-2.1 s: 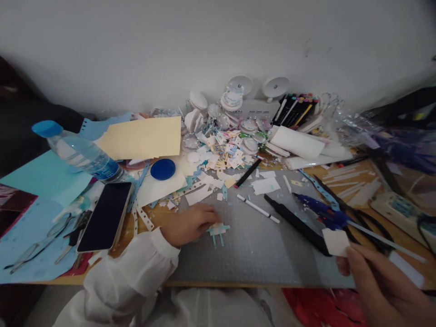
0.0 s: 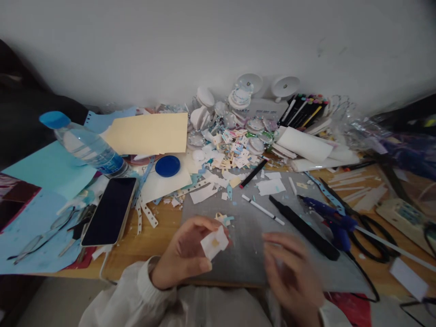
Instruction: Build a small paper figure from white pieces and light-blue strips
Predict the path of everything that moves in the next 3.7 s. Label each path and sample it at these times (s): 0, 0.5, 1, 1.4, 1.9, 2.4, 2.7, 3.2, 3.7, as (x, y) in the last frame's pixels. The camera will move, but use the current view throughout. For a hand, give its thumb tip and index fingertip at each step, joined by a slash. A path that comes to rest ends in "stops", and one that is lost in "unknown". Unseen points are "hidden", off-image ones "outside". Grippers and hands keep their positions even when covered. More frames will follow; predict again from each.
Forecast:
small white paper rectangle: (215, 243) (200, 235) (205, 236) (213, 246) (216, 253) (217, 251) stops
blue hot glue gun: (333, 217) (358, 223) (387, 230) (304, 254) (292, 252) (291, 257) (293, 265) (292, 254) (300, 261)
left hand: (209, 269)/(215, 231) (197, 253)/(199, 227) (206, 256)/(207, 218) (216, 276)/(215, 225) (221, 290)/(220, 232) (222, 286)/(221, 230) (221, 284)/(220, 229) (220, 283)/(220, 229) (221, 280)/(219, 227)

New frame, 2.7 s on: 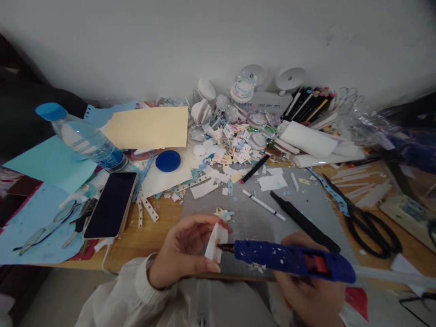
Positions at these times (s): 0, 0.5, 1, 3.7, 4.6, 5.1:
small white paper rectangle: (217, 244) (216, 244) (216, 242) (210, 233) (237, 231) (224, 214)
blue hot glue gun: (293, 260) (292, 249) (300, 256) (353, 224) stops
left hand: (220, 277)/(219, 223) (219, 276)/(220, 223) (220, 274)/(218, 221) (201, 241)/(214, 222) (205, 236)/(218, 228) (201, 203)/(213, 203)
right hand: (279, 249)/(283, 257) (275, 246)/(283, 241) (279, 247)/(283, 249) (318, 278)/(306, 280) (253, 230)/(247, 219) (233, 220)/(233, 214)

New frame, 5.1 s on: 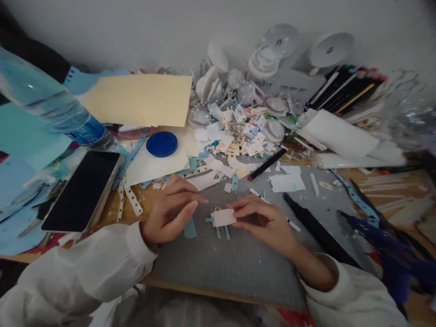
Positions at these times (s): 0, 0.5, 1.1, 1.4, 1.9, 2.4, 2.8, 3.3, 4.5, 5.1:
small white paper rectangle: (223, 217) (221, 218) (221, 218) (221, 218) (221, 217) (225, 230) (223, 241) (224, 254) (222, 244) (225, 245)
paper figure with light-blue limbs: (221, 223) (221, 223) (221, 222) (221, 222) (221, 221) (224, 229) (222, 242) (222, 256) (221, 246) (224, 247)
left hand: (195, 203)/(211, 204) (204, 227)/(211, 224) (208, 230)/(219, 221) (207, 226)/(216, 221) (209, 228)/(218, 223) (224, 241)/(221, 221) (226, 253)/(220, 249) (227, 253)/(216, 267) (227, 247)/(223, 248) (223, 246)/(222, 247)
right hand: (234, 226)/(235, 219) (234, 221)/(230, 219) (234, 221)/(228, 220) (234, 222)/(227, 222) (231, 219)/(228, 208) (233, 234)/(236, 231) (231, 244)/(236, 252) (227, 257)/(238, 266) (227, 248)/(241, 258) (229, 242)/(242, 255)

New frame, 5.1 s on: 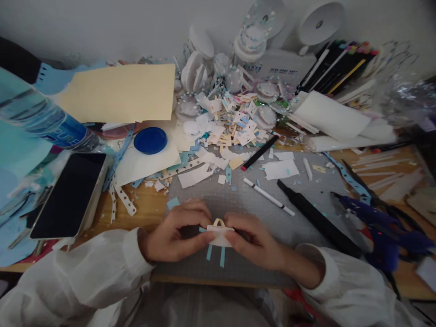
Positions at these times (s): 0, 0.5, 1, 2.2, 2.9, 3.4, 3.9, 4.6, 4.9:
small white paper rectangle: (220, 236) (216, 231) (213, 222) (214, 217) (214, 217) (214, 217) (214, 217) (223, 210) (219, 212)
paper figure with light-blue limbs: (219, 239) (215, 235) (211, 224) (214, 218) (214, 218) (214, 218) (214, 218) (222, 210) (219, 211)
white marker pen with black bands: (269, 196) (269, 196) (265, 195) (214, 261) (257, 220) (288, 192) (260, 187) (263, 200) (260, 205)
left hand: (216, 238)/(216, 239) (211, 229)/(210, 236) (210, 221)/(204, 227) outside/(199, 296) unknown
right hand: (223, 233)/(237, 244) (222, 236)/(233, 245) (286, 184)/(272, 186) (228, 295)/(222, 287) unknown

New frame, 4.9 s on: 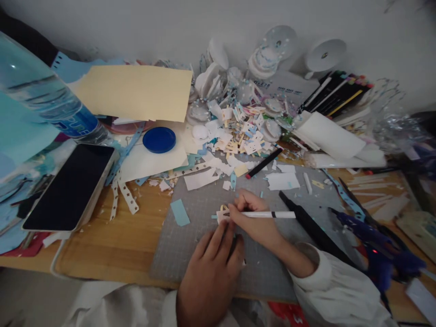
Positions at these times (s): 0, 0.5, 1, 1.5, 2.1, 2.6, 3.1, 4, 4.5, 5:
small white paper rectangle: (223, 217) (223, 217) (227, 215) (227, 216) (225, 215) (225, 215) (227, 216) (225, 216) (228, 220) (228, 228)
paper figure with light-blue limbs: (222, 216) (222, 216) (226, 215) (226, 216) (224, 215) (225, 215) (227, 217) (224, 217) (228, 221) (228, 231)
white marker pen with black bands: (262, 214) (262, 216) (269, 211) (272, 206) (265, 212) (265, 213) (276, 197) (258, 216) (279, 204) (329, 249)
left hand: (244, 262)/(241, 239) (245, 262)/(242, 239) (242, 259)/(241, 238) (241, 260)/(243, 238) (242, 260)/(243, 239) (242, 260)/(242, 240) (240, 259)/(244, 241) (237, 260)/(244, 242) (228, 263)/(242, 247) unknown
right hand: (227, 205)/(242, 214) (229, 205)/(244, 213) (235, 205)/(250, 211) (237, 200)/(252, 207) (232, 207)/(249, 216) (234, 209)/(249, 216) (249, 186)/(261, 197) (229, 211)/(243, 218) (249, 191)/(255, 199) (303, 230)/(292, 236)

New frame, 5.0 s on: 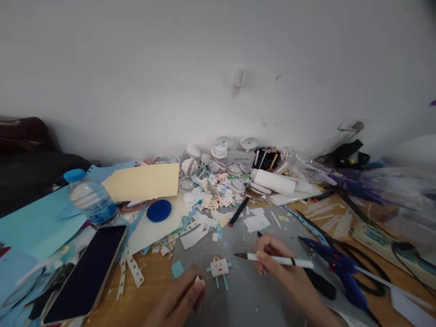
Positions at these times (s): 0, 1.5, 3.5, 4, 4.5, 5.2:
white marker pen with black bands: (275, 260) outside (271, 225) (276, 235) stops
right hand: (256, 249)/(259, 260) outside (283, 237)/(268, 230) (327, 319)/(319, 302) (277, 324)/outside (220, 225)/(219, 215)

